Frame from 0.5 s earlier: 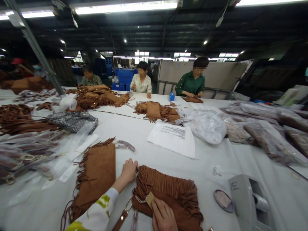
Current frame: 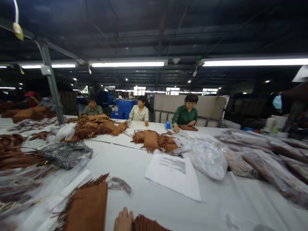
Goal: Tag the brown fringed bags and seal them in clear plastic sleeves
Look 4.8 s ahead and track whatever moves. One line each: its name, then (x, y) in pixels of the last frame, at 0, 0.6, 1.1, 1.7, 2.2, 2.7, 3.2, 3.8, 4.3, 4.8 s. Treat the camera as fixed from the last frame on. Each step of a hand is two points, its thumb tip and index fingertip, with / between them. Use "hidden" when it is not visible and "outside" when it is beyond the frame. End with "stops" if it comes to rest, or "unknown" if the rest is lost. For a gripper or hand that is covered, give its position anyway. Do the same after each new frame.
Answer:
brown fringed bag with hang tag: (152, 227) outside outside outside outside outside outside outside stops
left hand: (127, 221)/(132, 215) (134, 224)/(137, 228) (125, 210)/(128, 201) outside outside outside outside outside outside outside

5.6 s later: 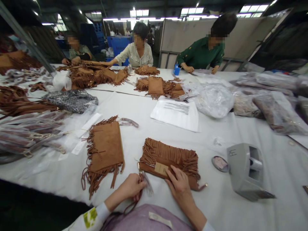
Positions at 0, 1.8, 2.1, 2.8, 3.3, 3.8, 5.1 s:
brown fringed bag with hang tag: (169, 164) hidden hidden (171, 166) (169, 165) (169, 156) hidden
small clear plastic packet: (218, 141) (219, 146) (214, 155) (156, 160) (160, 165) (159, 156) hidden
right hand: (168, 178)/(167, 169) (217, 144)/(216, 148) (219, 150)/(212, 153) (159, 167)/(155, 163) (178, 175)/(175, 170) (196, 155)/(192, 153) unknown

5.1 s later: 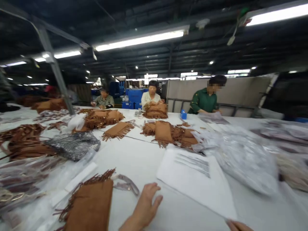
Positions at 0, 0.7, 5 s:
left hand: (159, 199)/(160, 191) (175, 186)/(172, 173) unknown

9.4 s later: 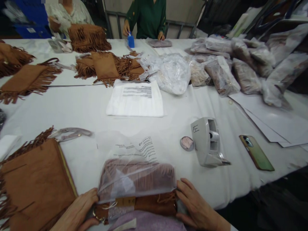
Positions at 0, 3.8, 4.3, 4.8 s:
brown fringed bag with hang tag: (137, 189) hidden (124, 140) (123, 143)
small clear plastic packet: (122, 191) hidden (112, 144) (113, 146)
clear plastic sleeve with printed text: (136, 164) hidden (123, 148) (128, 160)
left hand: (94, 216)/(98, 197) (171, 168)/(168, 168) unknown

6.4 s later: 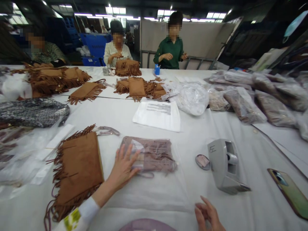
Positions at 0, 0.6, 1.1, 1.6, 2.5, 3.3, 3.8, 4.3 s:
brown fringed bag with hang tag: (147, 155) (148, 163) stops
small clear plastic packet: (138, 153) (136, 161) stops
clear plastic sleeve with printed text: (147, 168) (147, 175) (149, 174) (147, 170) (148, 173) stops
left hand: (138, 167)/(139, 152) (94, 197)/(102, 183) (112, 194)/(125, 192) (117, 176)/(117, 183) (115, 171)/(113, 179) (118, 168)/(114, 173) (119, 168)/(118, 165) (164, 202)/(170, 183)
right hand: (195, 204)/(200, 193) (200, 200)/(199, 187) (182, 196)/(170, 193) (181, 178)/(181, 185) (188, 177)/(188, 189) (184, 181)/(182, 182) (183, 181)/(183, 184) (185, 176)/(186, 177)

